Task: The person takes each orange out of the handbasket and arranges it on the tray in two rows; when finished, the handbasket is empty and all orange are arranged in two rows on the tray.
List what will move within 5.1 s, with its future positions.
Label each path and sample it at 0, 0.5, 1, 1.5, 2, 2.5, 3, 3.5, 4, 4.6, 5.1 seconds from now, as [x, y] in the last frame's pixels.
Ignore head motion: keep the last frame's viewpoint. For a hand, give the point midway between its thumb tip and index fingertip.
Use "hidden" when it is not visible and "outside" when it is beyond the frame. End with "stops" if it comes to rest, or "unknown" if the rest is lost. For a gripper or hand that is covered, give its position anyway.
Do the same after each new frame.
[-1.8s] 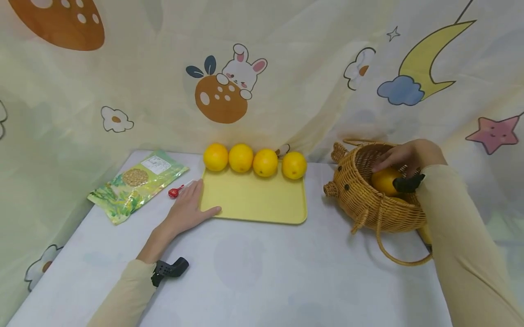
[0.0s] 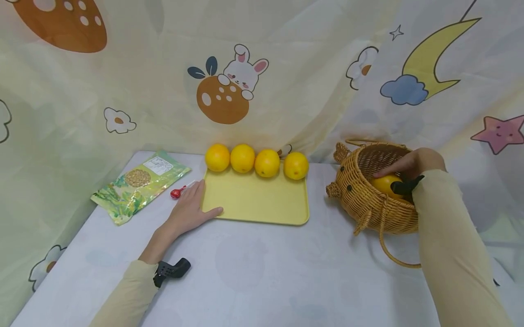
orange: [386, 187] [377, 175] [398, 155] [339, 140] [243, 159] [215, 178] [206, 182] stops
right hand: [391, 176] [375, 170] [397, 145] [337, 136] [241, 161] [214, 177] [204, 181] [206, 182] [287, 221] [373, 170] [407, 117]

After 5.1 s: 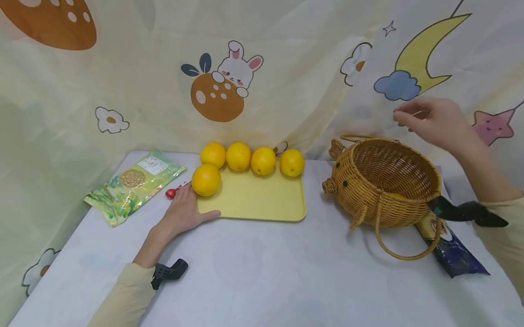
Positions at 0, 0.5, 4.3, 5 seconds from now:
orange: hidden hidden [366, 179] [392, 151]
right hand: [401, 113] [397, 106] [354, 173] [391, 134]

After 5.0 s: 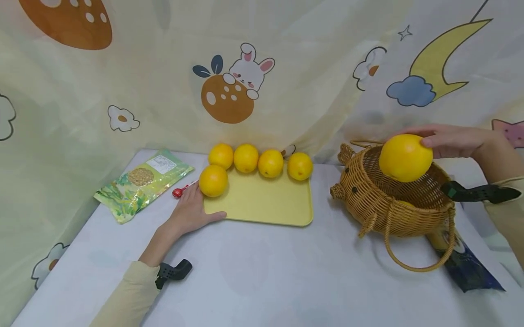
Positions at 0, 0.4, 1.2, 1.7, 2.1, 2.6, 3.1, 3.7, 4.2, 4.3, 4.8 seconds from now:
orange: [405, 158] [394, 161] [275, 155] [253, 159] [251, 159] [249, 164] [244, 168] [242, 171] [239, 179] [239, 179] [240, 187]
right hand: [404, 140] [392, 143] [274, 144] [253, 150] [252, 152] [247, 158] [240, 164] [235, 169] [230, 178] [230, 179] [230, 190]

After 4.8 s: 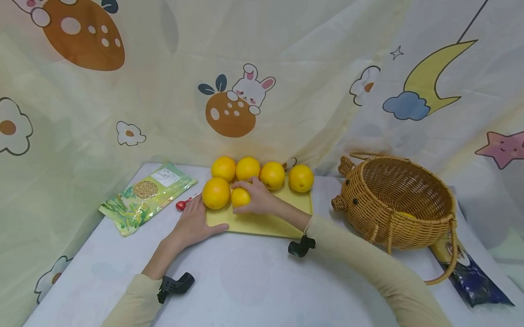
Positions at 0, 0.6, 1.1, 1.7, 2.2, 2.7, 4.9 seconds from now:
right hand: [233, 201] [232, 195] [234, 192] [259, 206] [321, 223] [331, 226] unknown

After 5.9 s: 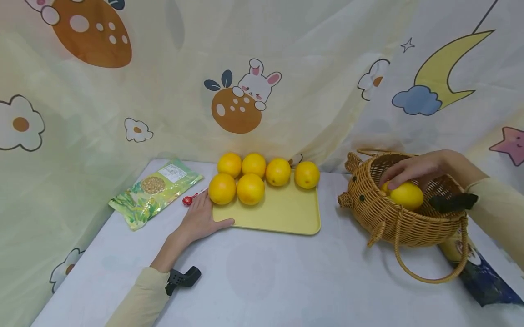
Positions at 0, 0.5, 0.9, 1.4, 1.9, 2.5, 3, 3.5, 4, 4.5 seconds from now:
orange: [404, 195] [415, 174] [374, 176] [329, 192] [314, 195] [287, 189] [283, 185] [281, 183] [277, 191] [277, 192]
right hand: [390, 187] [415, 158] [381, 159] [336, 174] [317, 183] [289, 179] [285, 177] [281, 174] [277, 182] [277, 184]

